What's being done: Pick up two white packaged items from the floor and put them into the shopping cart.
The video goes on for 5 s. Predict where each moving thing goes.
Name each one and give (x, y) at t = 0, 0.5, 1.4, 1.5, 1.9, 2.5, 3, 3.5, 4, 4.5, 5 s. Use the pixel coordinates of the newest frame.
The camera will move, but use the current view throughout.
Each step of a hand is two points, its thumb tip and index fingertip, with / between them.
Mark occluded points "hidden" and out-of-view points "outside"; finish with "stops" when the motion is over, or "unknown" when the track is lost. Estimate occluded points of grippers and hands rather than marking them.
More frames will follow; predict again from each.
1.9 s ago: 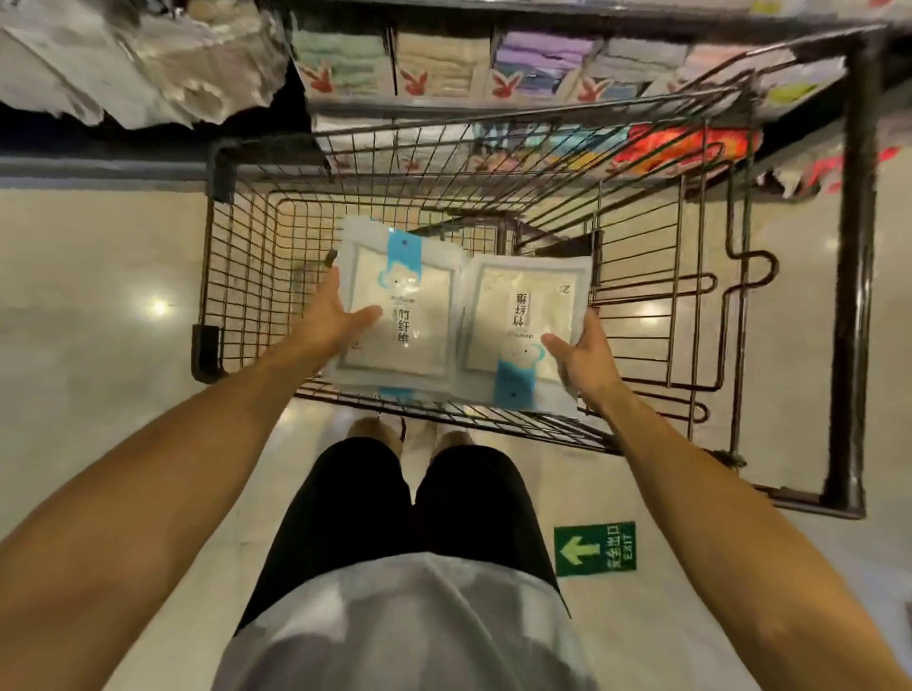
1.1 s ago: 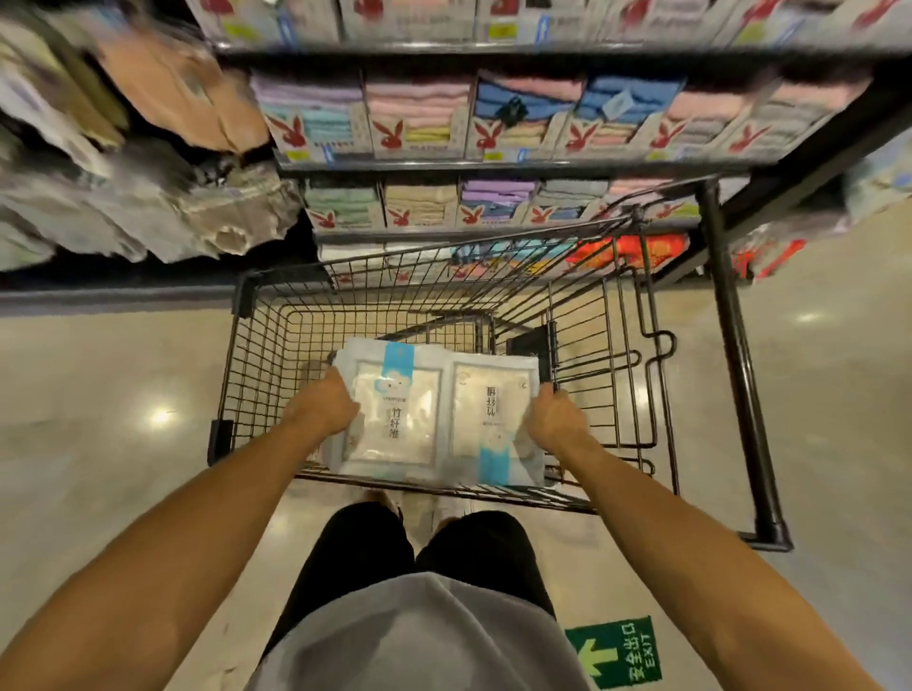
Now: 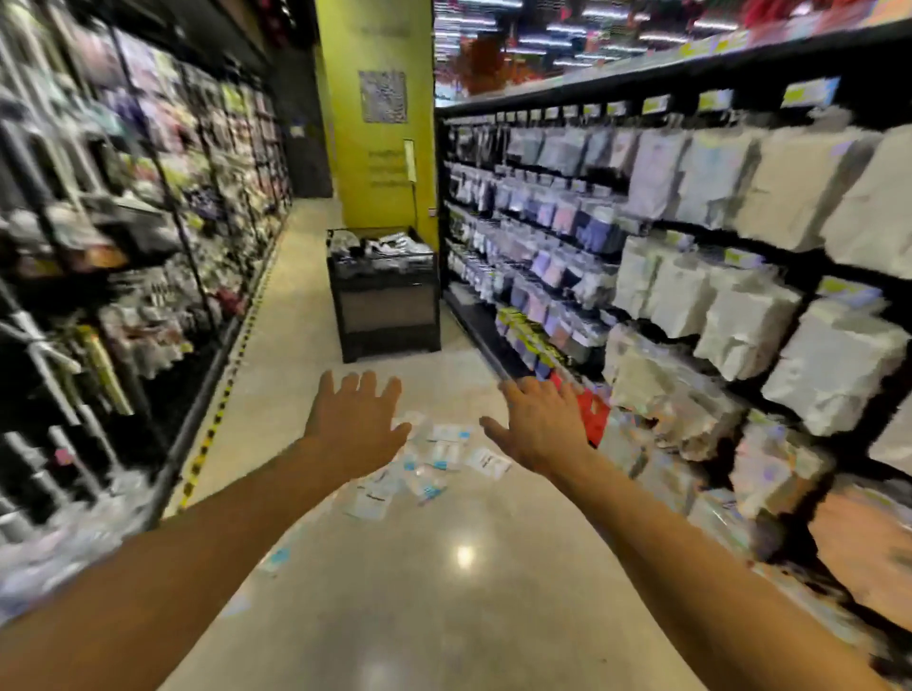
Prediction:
white packet with blue tab: hidden (225, 587) (225, 587) (225, 587) (225, 587) (228, 585) (213, 584) (174, 484) (160, 357) (210, 289) (263, 290)
white packet with blue tab: hidden (285, 527) (285, 527) (285, 527) (285, 527) (285, 527) (281, 540) (245, 467) (248, 358) (279, 309) (289, 343)
left hand: (408, 419)/(393, 373) (145, 402)/(127, 372) (113, 352)/(98, 338) (118, 362)/(106, 352) (169, 469)/(159, 462) (223, 590)/(200, 594) (213, 587)/(205, 589) (168, 486)/(167, 485) (149, 362)/(153, 353) (209, 291)/(216, 280) (282, 293)/(292, 284)
right hand: (480, 418)/(503, 385) (215, 387)/(241, 363) (160, 338)/(178, 329) (167, 348)/(184, 340) (206, 447)/(221, 444) (275, 526)/(293, 529) (288, 536)/(295, 538) (256, 458)/(260, 454) (256, 348)/(261, 341) (293, 308)/(300, 300) (322, 361)/(344, 360)

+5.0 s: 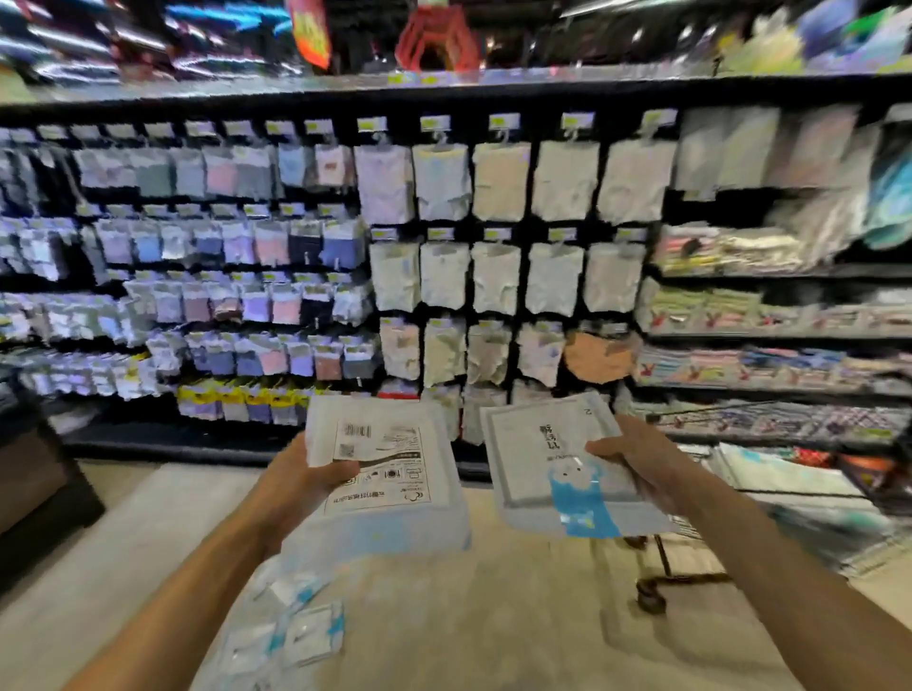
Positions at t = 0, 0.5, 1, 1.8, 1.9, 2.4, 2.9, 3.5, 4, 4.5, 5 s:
white packet with blue tab: (379, 474) (728, 421) (803, 372) (818, 370) (814, 380) (787, 437) (777, 464) (790, 440) (790, 440) hidden hidden
white packet with blue tab: (561, 464) outside outside outside (901, 386) (854, 460) (844, 471) (879, 438) hidden hidden hidden
left hand: (359, 468)/(362, 441) (701, 407)/(693, 396) (786, 368)/(776, 358) (797, 376)/(787, 364) (795, 385)/(784, 375) (779, 444)/(765, 431) (771, 469)/(755, 461) (809, 362)/(788, 359) (752, 291)/(724, 281) (650, 365)/(611, 350) (484, 527)/(428, 535)
right hand: (587, 448)/(583, 431) outside outside outside (905, 401)/(902, 392) (866, 475)/(866, 466) (855, 486)/(860, 480) (851, 372)/(851, 370) (766, 291)/(754, 282) (644, 347)/(618, 330) (481, 467)/(447, 444)

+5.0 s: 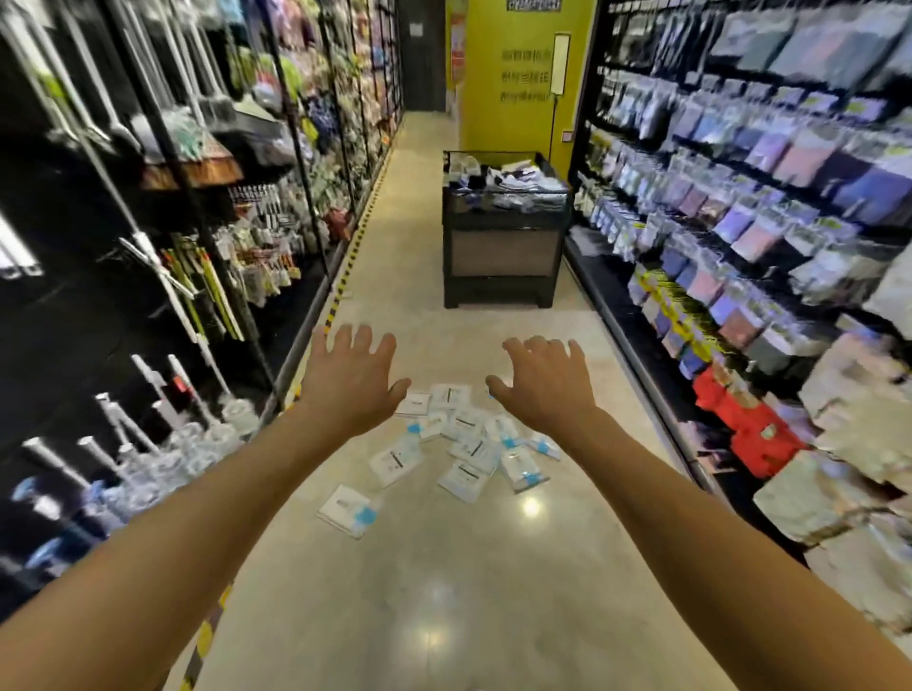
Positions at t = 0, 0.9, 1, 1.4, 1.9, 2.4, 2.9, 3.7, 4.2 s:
white packet with blue tab: (348, 510) (348, 510) (348, 510) (348, 510) (348, 510) (344, 493) (311, 391) (333, 189) (416, 199)
white packet with blue tab: (396, 459) (396, 459) (396, 459) (396, 459) (396, 459) (384, 461) (368, 379) (405, 207) (491, 237)
left hand: (409, 378)/(388, 335) (297, 293)/(280, 280) (297, 311)/(281, 302) (328, 421)/(315, 414) (351, 500)/(330, 502) (347, 495)/(336, 501) (309, 395)/(299, 395) (325, 188)/(326, 181) (411, 191)/(417, 191)
right hand: (485, 375)/(505, 344) (327, 285)/(332, 273) (331, 300)/(334, 288) (360, 406)/(357, 396) (392, 456)/(384, 445) (386, 451)/(386, 446) (371, 370)/(370, 364) (409, 197)/(417, 192) (493, 223)/(501, 216)

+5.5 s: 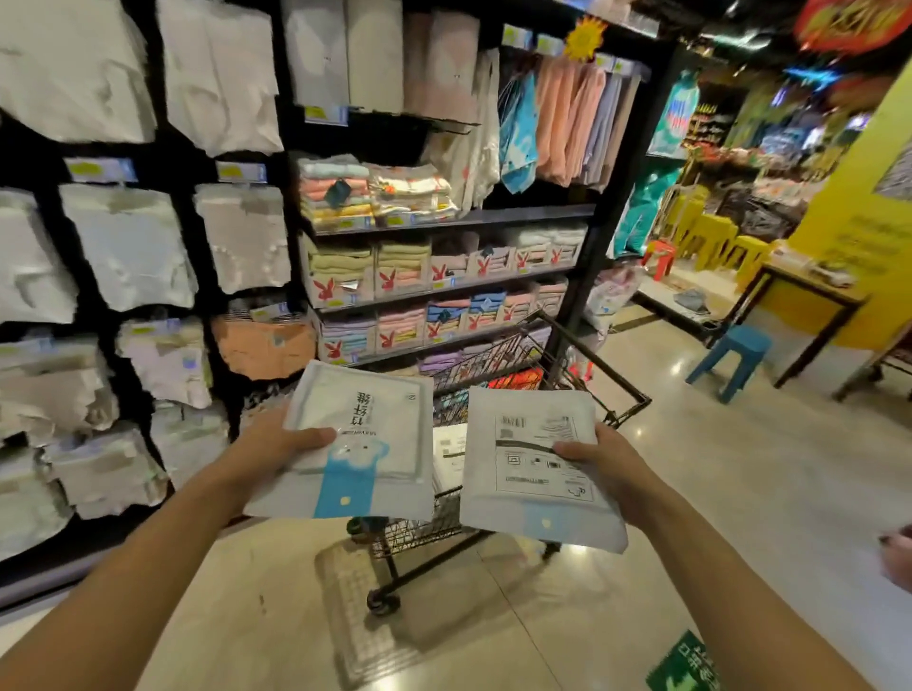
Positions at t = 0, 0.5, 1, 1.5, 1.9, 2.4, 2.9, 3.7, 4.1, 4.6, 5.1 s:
white packet with blue tab: (352, 443) (438, 340) (461, 364) (464, 423) (462, 440) (474, 417) (499, 372) hidden hidden hidden hidden
white packet with blue tab: (537, 464) (532, 362) (529, 367) (514, 425) (514, 435) (518, 418) (538, 363) hidden hidden hidden hidden
left hand: (334, 438)/(331, 421) (436, 354)/(413, 350) (443, 384)/(431, 373) (455, 438)/(440, 428) (455, 453)/(438, 448) (452, 424)/(434, 423) (442, 276)/(421, 264) outside outside unknown
right hand: (557, 456)/(550, 435) (542, 364)/(545, 349) (533, 370)/(533, 357) (522, 425)/(522, 409) (519, 435)/(527, 420) (523, 408)/(531, 398) (460, 270)/(455, 257) (80, 462)/(44, 429) outside outside outside

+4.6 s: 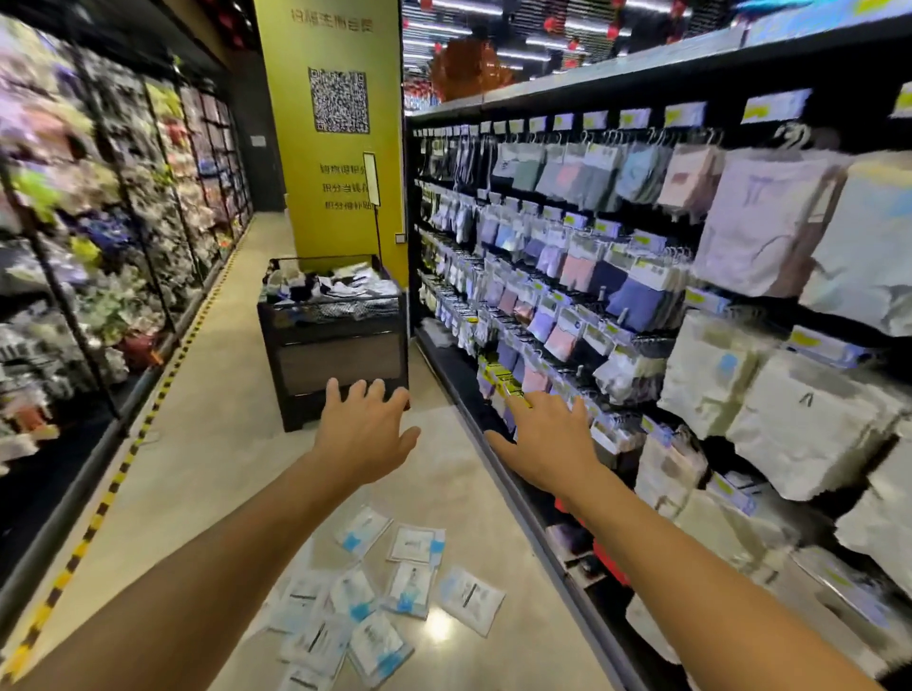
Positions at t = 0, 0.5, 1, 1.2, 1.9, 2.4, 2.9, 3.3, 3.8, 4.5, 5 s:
white packet with blue tab: (409, 588) (409, 588) (409, 588) (409, 588) (414, 587) (413, 564) (413, 430) (450, 338) (503, 284) (623, 344) outside
white packet with blue tab: (470, 600) (470, 600) (470, 600) (470, 600) (461, 594) (466, 548) (470, 424) (518, 342) (571, 301) (698, 447) hidden
left hand: (421, 424)/(405, 388) (424, 354)/(414, 334) (419, 425)/(414, 410) (413, 486)/(408, 472) (408, 586)/(388, 570) (409, 559)/(401, 556) (406, 427)/(401, 427) (445, 332)/(438, 335) (497, 283)/(501, 283) (631, 323)/(649, 338) outside
right hand: (486, 427)/(507, 400) (459, 356)/(474, 345) (454, 428)/(462, 412) (455, 491)/(462, 472) (468, 602)/(478, 585) (474, 548)/(477, 541) (483, 428)/(482, 416) (529, 342)/(530, 335) (590, 308)/(599, 305) (730, 467)/(774, 479) unknown

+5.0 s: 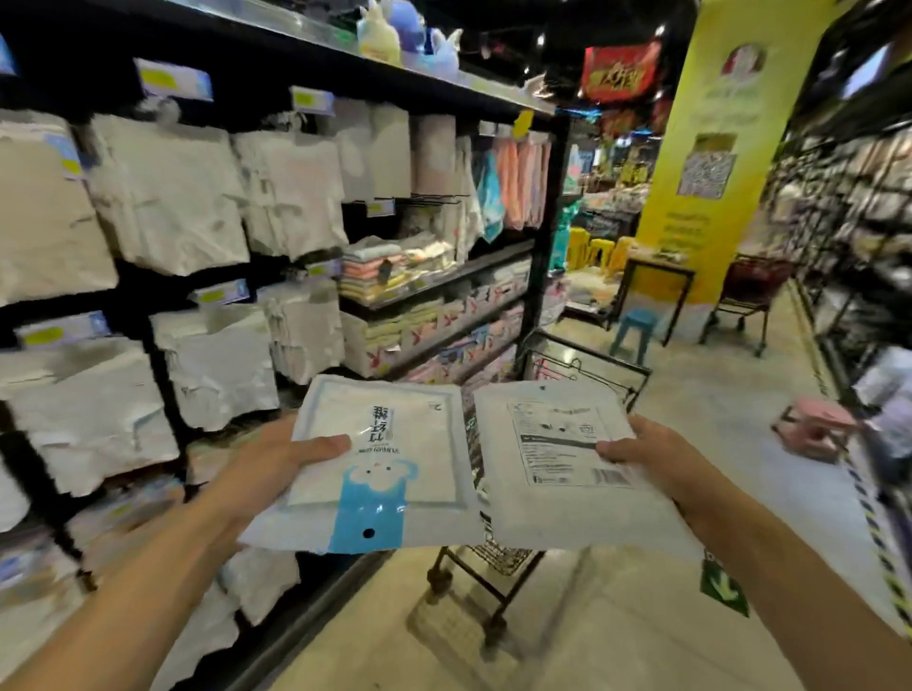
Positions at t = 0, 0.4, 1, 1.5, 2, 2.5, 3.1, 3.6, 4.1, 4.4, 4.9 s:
white packet with blue tab: (373, 464) (553, 405) (597, 344) (589, 351) (545, 402) (539, 447) (540, 444) (580, 392) hidden hidden hidden
white packet with blue tab: (570, 464) (693, 426) (691, 362) (635, 337) (578, 381) (563, 428) (565, 425) (596, 375) hidden hidden hidden
left hand: (367, 445)/(356, 431) (552, 382)/(534, 376) (599, 327)/(576, 338) (579, 350)/(556, 353) (535, 406)/(521, 406) (533, 454)/(519, 449) (533, 450)/(518, 460) (543, 372)/(521, 377) (687, 438)/(695, 460) (862, 549)/outside outside
right hand: (599, 452)/(591, 435) (715, 412)/(710, 401) (705, 350)/(702, 345) (640, 334)/(631, 326) (584, 377)/(577, 370) (569, 425)/(561, 416) (573, 421)/(570, 414) (540, 356)/(524, 354) (640, 405)/(599, 416) (734, 489)/(693, 498) outside

